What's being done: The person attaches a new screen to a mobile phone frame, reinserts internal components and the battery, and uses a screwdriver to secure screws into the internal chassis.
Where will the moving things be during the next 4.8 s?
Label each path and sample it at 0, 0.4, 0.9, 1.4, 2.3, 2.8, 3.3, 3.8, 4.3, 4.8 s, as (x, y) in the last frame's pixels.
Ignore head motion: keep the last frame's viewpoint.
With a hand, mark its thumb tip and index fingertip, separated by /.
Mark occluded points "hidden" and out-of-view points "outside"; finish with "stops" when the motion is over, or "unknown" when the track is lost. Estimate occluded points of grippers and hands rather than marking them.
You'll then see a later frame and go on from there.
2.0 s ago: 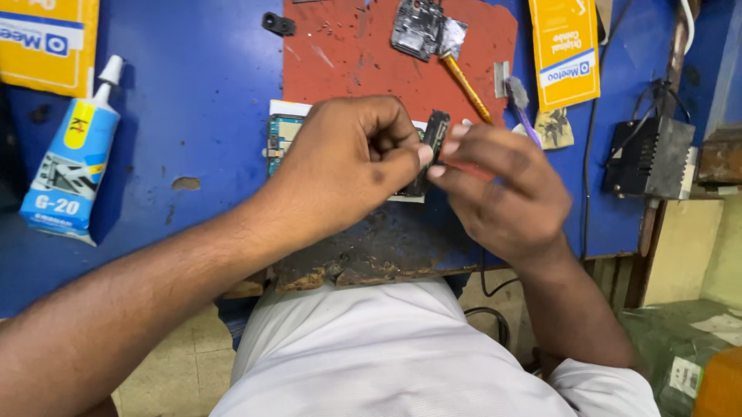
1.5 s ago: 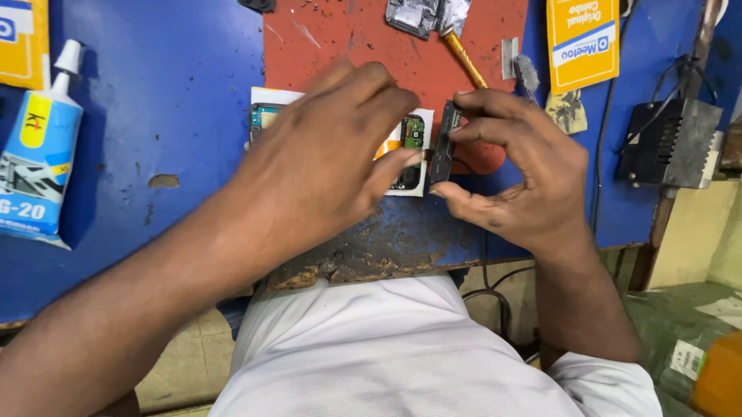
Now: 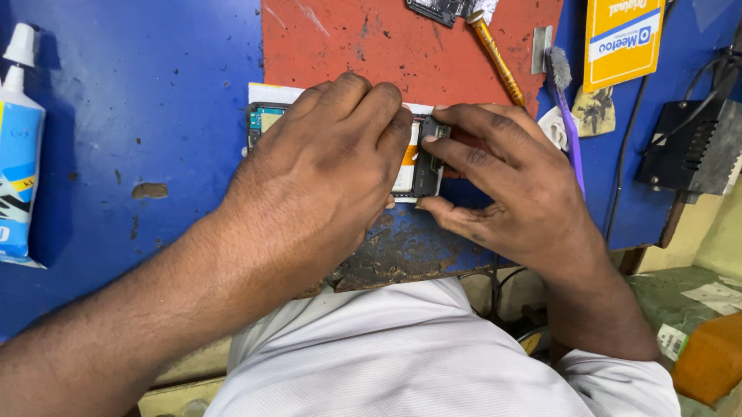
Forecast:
gold precision screwdriver: (499, 63) (499, 63) (499, 63) (499, 63) (505, 60) (512, 50) (520, 38) (530, 24) (525, 128) (552, 159)
left hand: (368, 191)/(384, 119) (363, 168)/(382, 118) (369, 183)/(385, 109) (379, 192)/(383, 121) (389, 214)/(409, 115) outside/(217, 27) outside/(262, 5) (397, 92)/(381, 48) (410, 123)/(396, 110) (413, 204)/(426, 150)
right hand: (422, 206)/(434, 141) (421, 208)/(428, 145) (426, 196)/(429, 143) (422, 196)/(425, 143) (490, 114)/(517, 82) outside outside (496, 30)/outside (492, 126)/(598, 117) (523, 151)/(599, 139)

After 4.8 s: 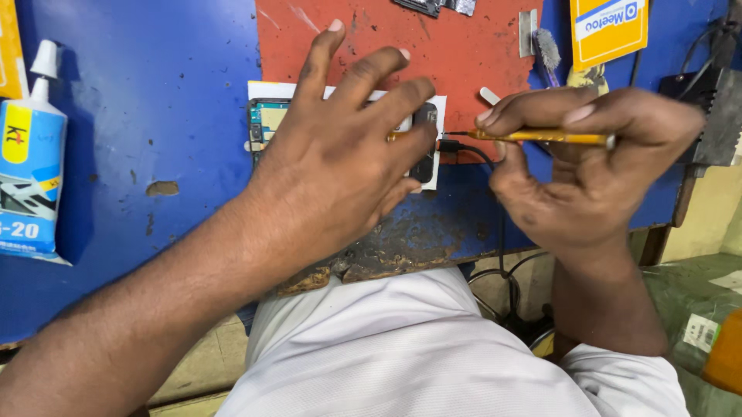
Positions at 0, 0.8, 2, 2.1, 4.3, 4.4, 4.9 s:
gold precision screwdriver: (536, 137) (467, 133) (456, 138) (495, 126) hidden hidden (528, 59)
left hand: (407, 192)/(415, 137) (394, 188)/(414, 153) (386, 186)/(408, 159) (388, 185)/(407, 159) outside/(250, 13) outside/(254, 11) (401, 106)/(381, 83)
right hand: (507, 131)/(573, 109) (469, 137)/(507, 120) (456, 137)/(485, 122) (455, 126)/(488, 103) unknown

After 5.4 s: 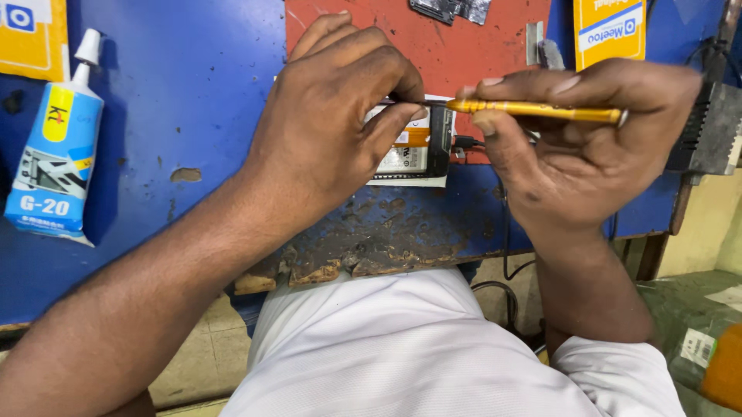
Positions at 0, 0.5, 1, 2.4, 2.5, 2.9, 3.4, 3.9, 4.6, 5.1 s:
gold precision screwdriver: (531, 109) (518, 171) (487, 181) (456, 176) (457, 179) (452, 174) (445, 175) (587, 105) outside (513, 125)
black motherboard cover with foil flap: (441, 9) (441, 9) (441, 9) (441, 9) (441, 9) (441, 9) (441, 9) (441, 9) outside outside
opened smartphone: (377, 139) (361, 129) (361, 128) (359, 131) (360, 128) (360, 131) (358, 130) (367, 133) stops
left hand: (417, 114)/(401, 102) (400, 185)/(418, 86) (401, 181)/(412, 87) (397, 175)/(407, 91) (395, 176)/(404, 94) (397, 174)/(407, 93) (398, 174)/(409, 90) (399, 182)/(413, 95) outside/(272, 2) outside/(326, 8)
right hand: (495, 102)/(576, 88) (490, 164)/(547, 152) (464, 175)/(508, 175) (452, 183)/(482, 182) (451, 186)/(482, 188) (453, 184)/(480, 178) (442, 183)/(467, 171) (525, 106)/(550, 49) (438, 4)/outside (469, 26)/(479, 43)

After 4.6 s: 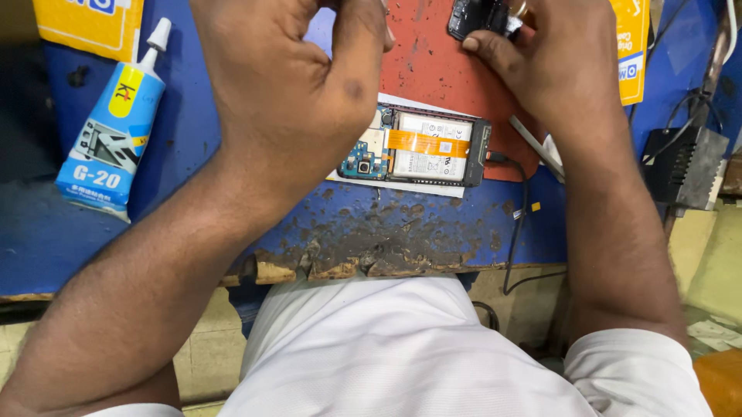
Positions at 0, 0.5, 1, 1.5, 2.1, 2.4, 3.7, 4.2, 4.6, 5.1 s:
gold precision screwdriver: (518, 9) (540, 149) (522, 160) (420, 187) (410, 184) (408, 189) (438, 204) (411, 195) (402, 187) (569, 109)
black motherboard cover with foil flap: (475, 19) (497, 28) (436, 87) (350, 145) (354, 148) (354, 159) (368, 153) (361, 153) (358, 152) (386, 156)
opened smartphone: (408, 146) (408, 146) (408, 146) (408, 146) (408, 146) (401, 161) (405, 162) (399, 158) (391, 155) (407, 146)
left hand: outside/(375, 31) (410, 13)/(399, 40) (429, 52)/(396, 83) (227, 99)/(243, 91) (309, 172)/(303, 137) (348, 186)/(346, 99) (353, 195)/(357, 103) (343, 191)/(324, 83) (339, 192)/(323, 88) (351, 191)/(338, 81)
right hand: (473, 45)/(499, 5) (507, 66)/(518, 80) (430, 140)/(461, 101) (369, 193)/(355, 122) (363, 197)/(355, 124) (364, 198)/(357, 128) (399, 182)/(382, 150) (375, 194)/(368, 115) (372, 195)/(358, 111) (512, 99)/(486, 101)

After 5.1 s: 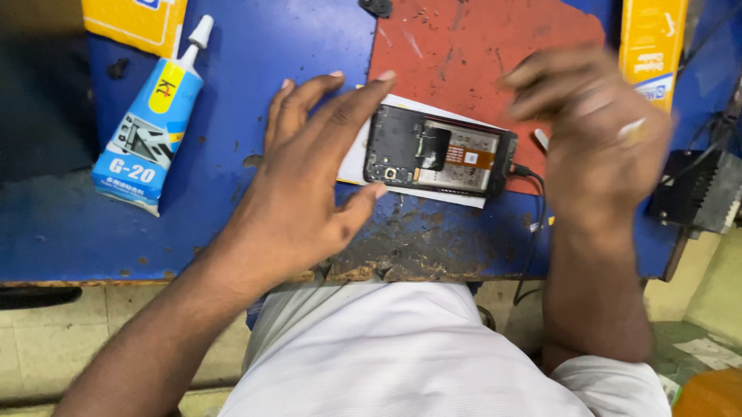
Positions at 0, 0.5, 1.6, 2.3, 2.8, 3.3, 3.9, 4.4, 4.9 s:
gold precision screwdriver: (630, 129) outside (560, 86) (532, 110) (502, 127) (478, 125) (490, 120) (456, 121) (451, 120)
left hand: (380, 187)/(387, 74) outside (437, 99)/(427, 88) (425, 146)/(438, 88) (416, 143)/(417, 99) (407, 143)/(409, 104) stops
right hand: (575, 112)/(535, 109) (519, 2)/outside (526, 84)/(606, 80) (499, 108)/(565, 95) (470, 128)/(507, 115) (460, 126)/(487, 112) (448, 119)/(499, 99) (443, 120)/(489, 99) (440, 121)/(483, 92)

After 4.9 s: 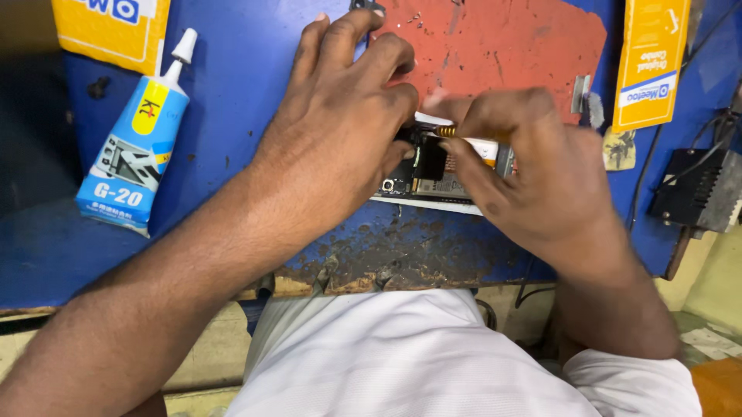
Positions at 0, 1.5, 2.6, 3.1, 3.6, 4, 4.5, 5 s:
gold precision screwdriver: (448, 132) (560, 82) (474, 217) (434, 212) (483, 214) (480, 212) (437, 207) (433, 219)
left hand: (399, 154)/(405, 109) (438, 91)/(421, 81) (387, 193)/(400, 117) (386, 200)/(403, 117) (387, 197)/(400, 119) (387, 200)/(399, 122) (383, 193)/(398, 122) (385, 187)/(406, 112)
right hand: (436, 132)/(480, 104) (518, 86)/(610, 68) (449, 212)/(498, 218) (425, 223)/(461, 221) (457, 210)/(509, 210) (454, 211)/(504, 211) (427, 220)/(469, 216) (438, 213)/(465, 225)

